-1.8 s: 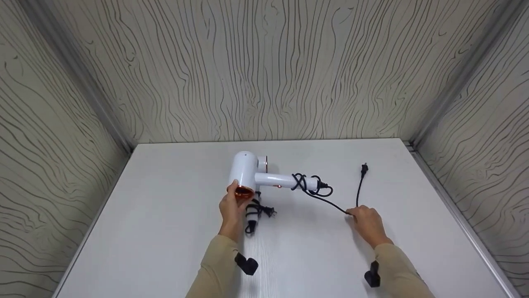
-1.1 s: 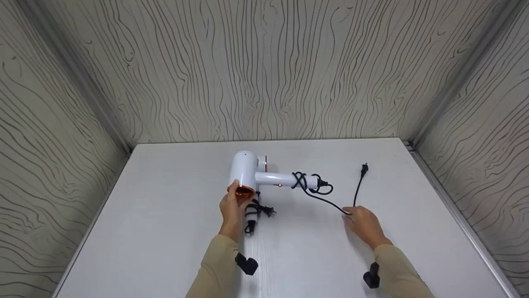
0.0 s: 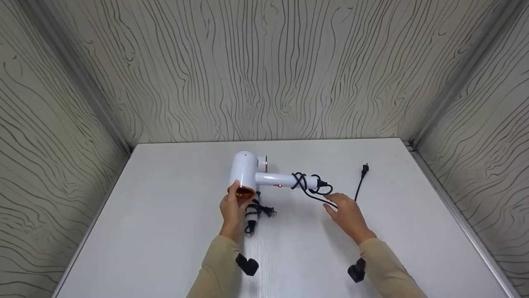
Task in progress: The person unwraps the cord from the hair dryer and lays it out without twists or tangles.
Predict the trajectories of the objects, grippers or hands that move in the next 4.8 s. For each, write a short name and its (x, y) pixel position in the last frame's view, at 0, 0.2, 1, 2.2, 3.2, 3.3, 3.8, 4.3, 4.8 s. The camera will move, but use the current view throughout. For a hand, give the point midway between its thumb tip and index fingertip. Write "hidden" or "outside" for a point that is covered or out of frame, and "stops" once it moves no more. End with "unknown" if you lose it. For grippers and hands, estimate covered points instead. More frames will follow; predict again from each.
right hand: (331, 208) (329, 208) (330, 205) (338, 197) (340, 204) (341, 206) (345, 214) (348, 222) (352, 227)

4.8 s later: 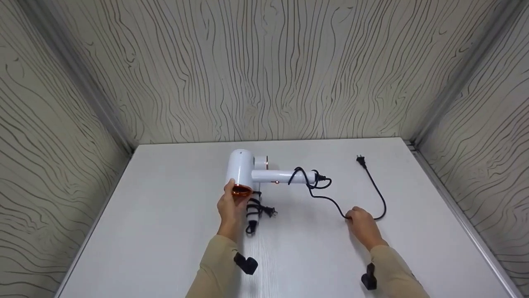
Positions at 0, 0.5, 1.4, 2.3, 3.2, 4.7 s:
right hand: (353, 226) (352, 228) (336, 214) (319, 209) (319, 211) (333, 199)

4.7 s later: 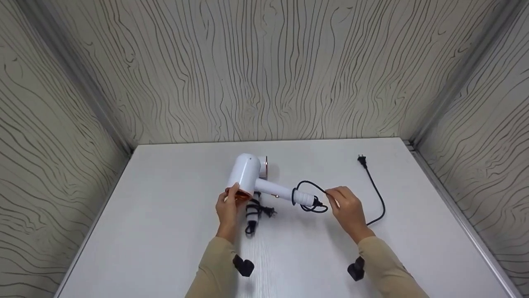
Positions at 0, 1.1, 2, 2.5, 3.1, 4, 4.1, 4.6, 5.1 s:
white hair dryer with black cord: (254, 183) (253, 179) (251, 176) stops
right hand: (333, 200) (337, 209) (332, 222) (333, 228) (333, 229) (336, 229) (335, 228) (331, 218) (323, 212)

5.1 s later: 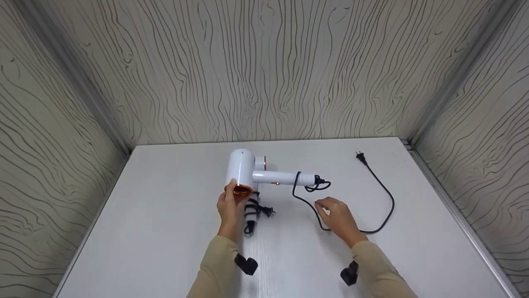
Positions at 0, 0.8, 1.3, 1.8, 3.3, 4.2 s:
right hand: (322, 212) (316, 214) (318, 216) (318, 218) (327, 208) (335, 202)

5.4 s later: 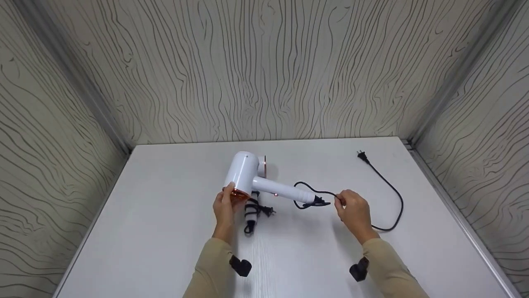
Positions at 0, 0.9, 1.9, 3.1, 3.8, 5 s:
right hand: (343, 206) (342, 228) (347, 233) (333, 223) (324, 216) (326, 209)

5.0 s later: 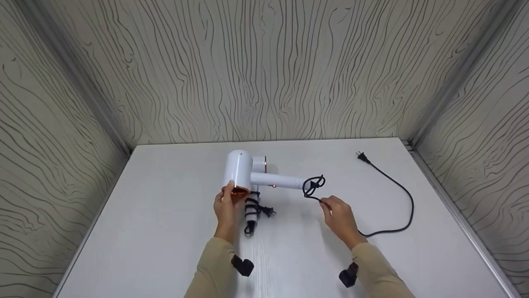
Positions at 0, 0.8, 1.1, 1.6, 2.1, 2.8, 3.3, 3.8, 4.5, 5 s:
white hair dryer with black cord: (249, 177) (247, 177) (244, 175) (242, 174) (242, 173) (242, 171) (245, 172) (246, 173) (238, 169) (231, 166)
left hand: (237, 192) (235, 192) (233, 192) (231, 191) (232, 189) (231, 188) (234, 189) (236, 189) (227, 185) (219, 183)
right hand: (327, 210) (334, 206) (334, 207) (330, 213) (326, 223) (324, 227) (327, 219) (322, 212) (333, 219) (347, 224)

